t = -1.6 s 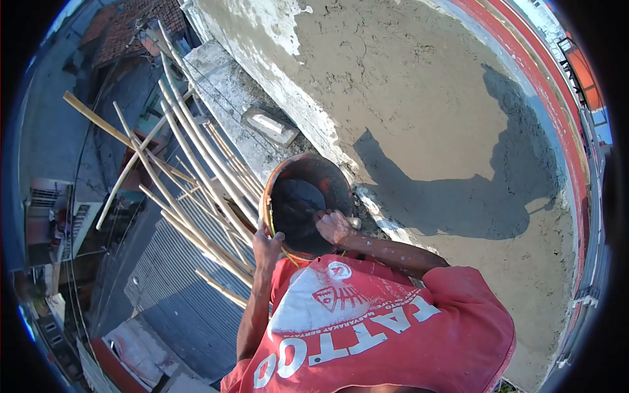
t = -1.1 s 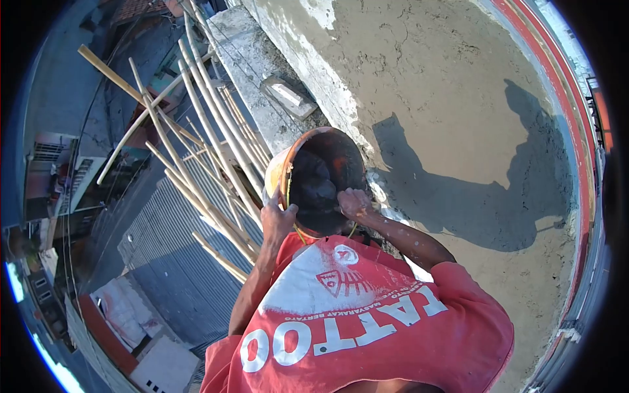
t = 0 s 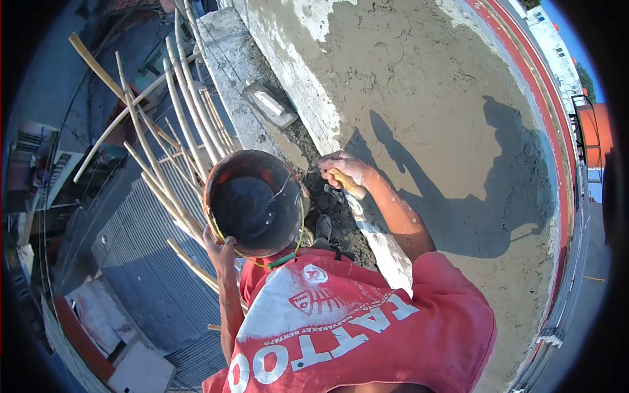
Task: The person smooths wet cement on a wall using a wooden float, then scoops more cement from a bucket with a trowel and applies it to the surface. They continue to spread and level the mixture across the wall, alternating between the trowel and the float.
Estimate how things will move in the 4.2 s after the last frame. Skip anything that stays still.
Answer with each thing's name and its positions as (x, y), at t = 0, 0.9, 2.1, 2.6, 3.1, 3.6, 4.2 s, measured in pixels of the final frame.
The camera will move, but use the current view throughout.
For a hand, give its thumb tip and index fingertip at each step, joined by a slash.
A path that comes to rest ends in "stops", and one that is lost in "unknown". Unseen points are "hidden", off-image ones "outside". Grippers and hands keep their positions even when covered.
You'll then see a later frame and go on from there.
orange cement bucket with yellow handle: (254, 203) (286, 190) (295, 195) (264, 205) (280, 197) (290, 200) (233, 200)
pointed steel trowel with wooden handle: (293, 175) (295, 215) (307, 207) (312, 202) (343, 176) (299, 214) (361, 130)
left hand: (231, 241)/(213, 224) (258, 219)/(240, 196) (266, 220)/(251, 197) (236, 231)/(225, 211) (251, 217)/(238, 198) (257, 215)/(246, 193) (210, 219)/(199, 204)
right hand: (327, 159)/(328, 164) (305, 220)/(309, 211) (318, 216)/(317, 204) (329, 199)/(330, 203) (356, 192)/(360, 185) (311, 217)/(312, 210) (364, 143)/(369, 147)

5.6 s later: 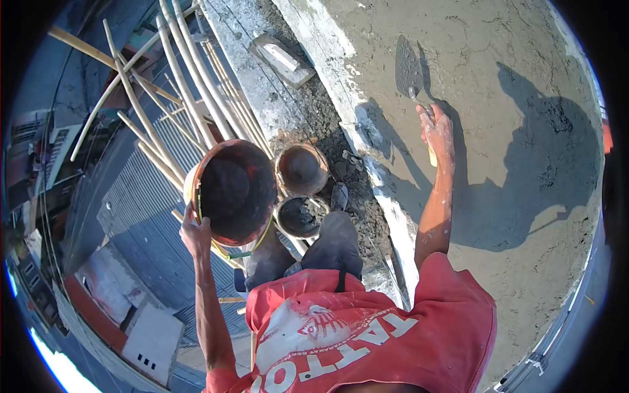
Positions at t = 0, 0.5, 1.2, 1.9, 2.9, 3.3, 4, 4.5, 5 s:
orange cement bucket with yellow handle: (232, 193) (296, 182) (242, 192) (351, 195) (302, 200) (348, 217) (290, 200) (322, 204) (357, 217)
pointed steel trowel with wooden handle: (413, 90) (317, 167) (380, 92) (356, 174) (534, 169) (360, 185) (416, 150) (388, 191) (346, 222)
left hand: (205, 219)/(189, 201) (259, 202)/(242, 176) (212, 218)/(196, 197) (308, 213)/(293, 182) (260, 219)/(242, 193) (306, 227)/(288, 204) (246, 233)/(230, 216) (276, 224)/(257, 204) (309, 232)/(292, 211)
right hand: (413, 110)/(419, 111) (328, 177)/(328, 169) (380, 105)/(383, 107) (365, 192)/(365, 185) (527, 203)/(527, 191) (372, 203)/(373, 196) (444, 166)/(439, 172) (405, 209)/(411, 196) (358, 230)/(365, 220)

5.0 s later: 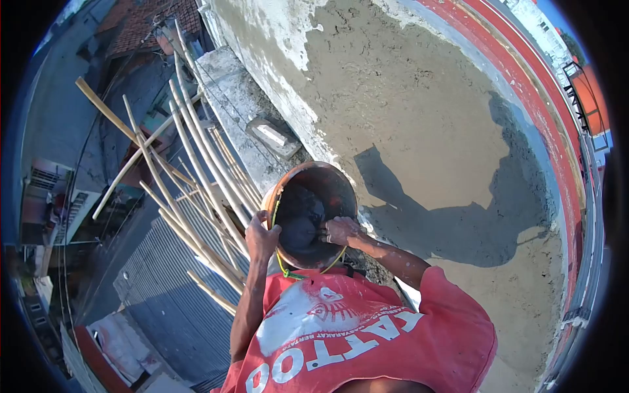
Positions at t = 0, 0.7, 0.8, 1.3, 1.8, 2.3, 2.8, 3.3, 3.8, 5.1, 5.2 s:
orange cement bucket with yellow handle: (311, 215) (260, 211) (266, 210) (313, 214) (300, 208) (267, 203) (298, 210) (310, 208) (244, 207) (296, 213) (293, 211)
pointed steel trowel with wooden handle: (314, 233) (452, 137) (417, 151) (328, 218) (319, 216) (391, 92) (322, 202) (313, 228) (304, 90) (298, 232) (295, 229)
left hand: (276, 227)/(264, 215) (231, 231)/(218, 221) (236, 229)/(223, 219) (285, 223)/(271, 210) (263, 228)/(253, 218) (235, 225)/(225, 217) (268, 224)/(256, 214) (275, 224)/(265, 214) (219, 233)/(209, 227) (267, 231)/(254, 218) (259, 232)/(248, 223)
right hand: (324, 237)/(330, 230) (453, 149)/(451, 158) (425, 171)/(428, 175) (337, 229)/(337, 222) (336, 227)/(340, 218) (398, 106)/(403, 120) (337, 210)/(335, 201) (326, 234)/(327, 223) (331, 89)/(336, 96) (309, 235)/(311, 229) (308, 237)/(311, 228)

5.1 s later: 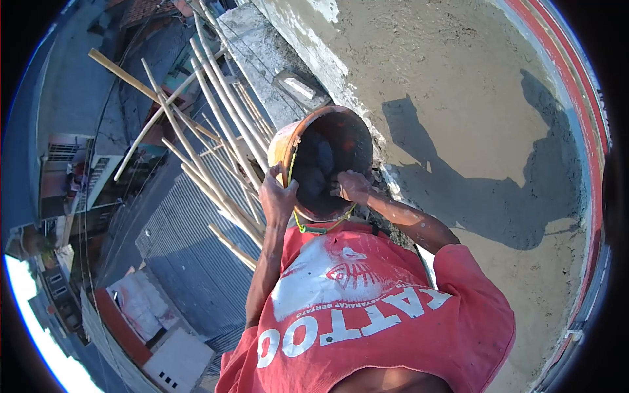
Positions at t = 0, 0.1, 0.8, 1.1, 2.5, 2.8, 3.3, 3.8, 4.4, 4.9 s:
orange cement bucket with yellow handle: (323, 164) (320, 162) (298, 153) (300, 155) (326, 154) (313, 152) (314, 160) (334, 161) (332, 157) (294, 157)
pointed steel trowel with wooden handle: (324, 186) (322, 182) (391, 1) (513, 73) (350, 163) (349, 158) (492, 96) (343, 172) (340, 176) (318, 160)
left hand: (291, 182)/(278, 167) (283, 183)/(271, 173) (264, 178)/(254, 170) (266, 179)/(256, 172) (291, 176)/(279, 167) (276, 177)/(266, 167) (281, 179)/(271, 170) (307, 176)/(293, 160) (298, 177)/(285, 164) (264, 185)/(254, 178)
right hand: (336, 189)/(339, 183) (335, 192)/(338, 182) (415, 11)/(419, 29) (515, 90)/(509, 105) (362, 173)/(368, 163) (377, 167)/(383, 160) (498, 120)/(500, 130) (357, 183)/(355, 176) (352, 185)/(358, 176) (338, 168)/(348, 162)

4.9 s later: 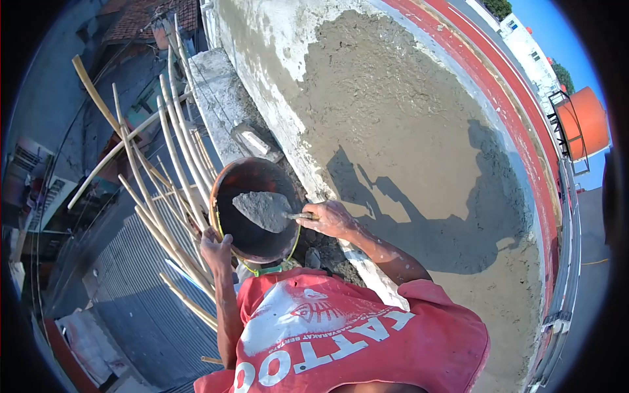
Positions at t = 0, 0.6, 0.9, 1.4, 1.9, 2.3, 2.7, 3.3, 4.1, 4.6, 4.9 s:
orange cement bucket with yellow handle: (255, 210) (231, 225) (254, 217) (270, 214) (253, 208) (225, 200) (222, 213) (262, 208) (263, 221) (249, 212) (232, 218)
pointed steel trowel with wooden handle: (281, 214) (379, 109) (282, 205) (283, 214) (271, 220) (242, 152) (393, 39) (272, 205) (289, 220) (279, 204) (261, 121)
left hand: (227, 236)/(217, 229) (213, 250)/(200, 243) (230, 240)/(217, 231) (254, 238)/(240, 217) (228, 230)/(216, 220) (201, 231)/(190, 222) (199, 241)/(189, 235) (233, 233)/(222, 224) (249, 238)/(236, 227) (226, 245)/(215, 237) (213, 253)/(202, 247)
right hand: (300, 222)/(308, 216) (384, 124)/(388, 131) (294, 216)/(292, 205) (291, 228)/(292, 222) (282, 227)/(287, 218) (263, 146)/(271, 154) (393, 47)/(395, 60) (290, 222)/(285, 213) (299, 230)/(300, 220) (297, 212)/(304, 203) (281, 116)/(285, 120)

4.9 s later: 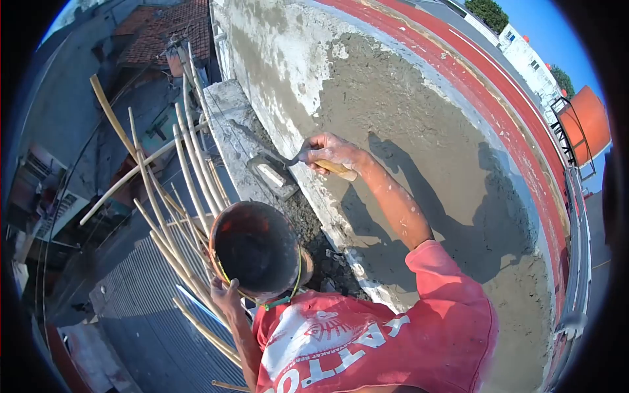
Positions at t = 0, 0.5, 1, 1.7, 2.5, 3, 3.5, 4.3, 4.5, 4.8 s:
orange cement bucket with yellow handle: (255, 249) (255, 250) (297, 241) (299, 236) (238, 256) (277, 244) (285, 254) (289, 236) (278, 231) (235, 248)
pointed steel trowel with wooden handle: (286, 160) (384, 136) (305, 252) (307, 245) (377, 86) (281, 233) (294, 254) (295, 255) (289, 249) (282, 219)
left hand: (236, 281)/(225, 276) (236, 278)/(225, 272) (272, 262)/(261, 254) (270, 260)/(260, 252) (222, 282)/(211, 277) (248, 270)/(238, 261) (264, 274)/(254, 264) (260, 259)/(253, 250) (250, 254)/(242, 248) (216, 275)/(208, 270)
right hand: (305, 157)/(308, 160) (390, 146)/(394, 152) (316, 259)/(312, 252) (317, 254)/(322, 246) (376, 96)/(381, 102) (294, 251)/(291, 242) (304, 266)/(303, 257) (307, 266)/(309, 257) (301, 258)/(306, 252) (293, 216)/(297, 220)

